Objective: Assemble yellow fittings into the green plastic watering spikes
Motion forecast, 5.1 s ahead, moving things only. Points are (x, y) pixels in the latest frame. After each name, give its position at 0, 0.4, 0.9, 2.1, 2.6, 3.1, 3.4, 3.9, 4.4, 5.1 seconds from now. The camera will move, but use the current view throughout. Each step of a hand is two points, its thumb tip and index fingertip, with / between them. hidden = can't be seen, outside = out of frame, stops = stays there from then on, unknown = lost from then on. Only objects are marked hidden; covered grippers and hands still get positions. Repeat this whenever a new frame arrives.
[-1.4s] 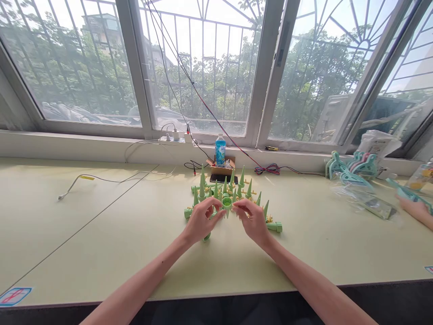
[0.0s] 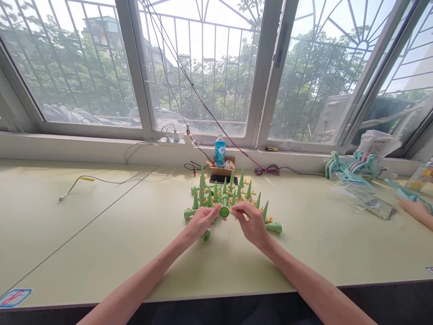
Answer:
green plastic watering spike: (225, 210) (226, 209) (227, 207) (227, 206) (227, 205) (224, 212) (224, 213) (226, 221) (226, 210) (222, 211)
left hand: (222, 205)/(216, 228) (226, 213)/(226, 207) (227, 218)/(228, 203) (224, 216)/(227, 207) (224, 215)/(227, 206) (221, 205)/(223, 227) (223, 207)/(222, 228) (228, 216)/(220, 221) (228, 215)/(223, 214) (220, 202)/(226, 229)
right hand: (234, 210)/(231, 213) (234, 210)/(232, 212) (234, 210)/(232, 211) (231, 208)/(232, 211) (231, 209)/(233, 218) (233, 212)/(233, 221) (233, 212)/(233, 222) (233, 210)/(236, 222) (234, 208)/(236, 219) (232, 214)/(230, 221)

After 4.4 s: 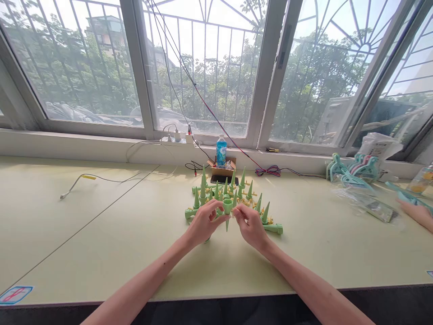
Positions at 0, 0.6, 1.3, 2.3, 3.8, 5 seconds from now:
left hand: (229, 215)/(223, 215) (221, 202)/(227, 229) (224, 208)/(211, 222) (227, 214)/(229, 209) (229, 219)/(220, 217) (222, 205)/(218, 226)

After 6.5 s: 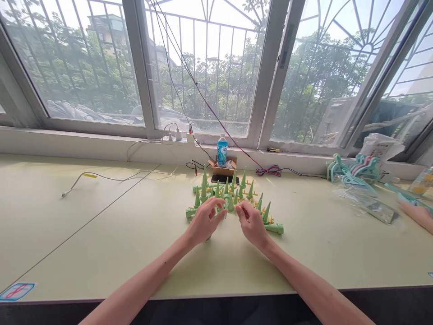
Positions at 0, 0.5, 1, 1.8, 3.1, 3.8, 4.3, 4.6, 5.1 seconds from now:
green plastic watering spike: (230, 204) (227, 212) (228, 218) (227, 215) (227, 212) (228, 210) (228, 210) (230, 208) (230, 217)
left hand: (225, 210)/(225, 207) (227, 208)/(222, 225) (229, 213)/(222, 221) (230, 217)/(222, 216) (221, 201)/(225, 226) (232, 218)/(221, 223) (232, 220)/(224, 218) (223, 205)/(224, 219) (231, 214)/(221, 226)

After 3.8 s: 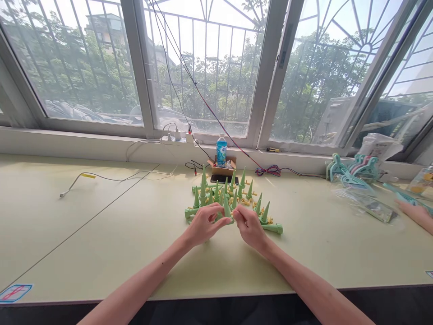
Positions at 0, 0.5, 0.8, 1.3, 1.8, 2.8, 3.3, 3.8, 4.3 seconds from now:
green plastic watering spike: (227, 210) (227, 210) (229, 208) (229, 217) (230, 221) (230, 222) (228, 230) stops
yellow valve fitting: (233, 212) (232, 212) (235, 209) (233, 212) (234, 216) (233, 214) (230, 221) (230, 226) (231, 226)
left hand: (231, 218)/(221, 223) (232, 220)/(224, 218) (223, 205)/(224, 219) (230, 214)/(221, 226) (233, 220)/(221, 222) (227, 212)/(226, 211) (227, 217)/(224, 224) (224, 219)/(226, 218) (225, 213)/(218, 225)
right hand: (235, 211)/(241, 222) (234, 209)/(239, 222) (237, 208)/(239, 218) (236, 209)/(239, 221) (236, 208)/(240, 222) (234, 206)/(237, 221) (231, 214)/(238, 226) (231, 218)/(233, 225) (241, 211)/(237, 209)

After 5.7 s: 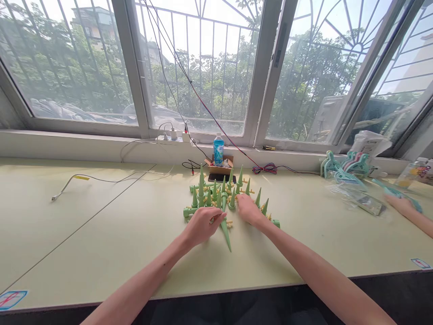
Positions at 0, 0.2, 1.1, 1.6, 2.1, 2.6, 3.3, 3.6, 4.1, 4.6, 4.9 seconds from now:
green plastic watering spike: (225, 231) (225, 231) (225, 231) (225, 231) (225, 231) (225, 231) (225, 231) (225, 225) (222, 215) stops
yellow valve fitting: (229, 225) (229, 225) (229, 225) (229, 225) (229, 225) (229, 225) (229, 225) (229, 217) (228, 208) stops
left hand: (224, 214)/(214, 226) (224, 213)/(214, 226) (222, 210)/(221, 217) (223, 211)/(220, 219) (223, 209)/(220, 218) (222, 210)/(220, 216) (224, 217)/(223, 220) (222, 212)/(220, 213) (220, 207)/(218, 208) stops
right hand: (244, 208)/(237, 206) (244, 208)/(237, 208) (233, 212)/(228, 214) (227, 216)/(222, 216) (227, 214)/(224, 214) (231, 209)/(228, 212) (231, 209)/(228, 213) (233, 206)/(231, 209) stops

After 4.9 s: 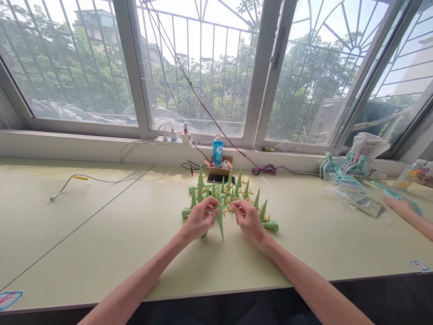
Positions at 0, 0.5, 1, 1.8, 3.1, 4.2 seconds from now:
left hand: (219, 209)/(218, 209) (223, 213)/(218, 209) (223, 214)/(219, 209) (222, 211)/(220, 209) (225, 217)/(221, 211) (226, 218)/(222, 210)
right hand: (233, 206)/(230, 210) (231, 207)/(228, 210) (229, 210)/(227, 212) (227, 213)/(226, 214) (228, 209)/(234, 226) (227, 211)/(230, 224)

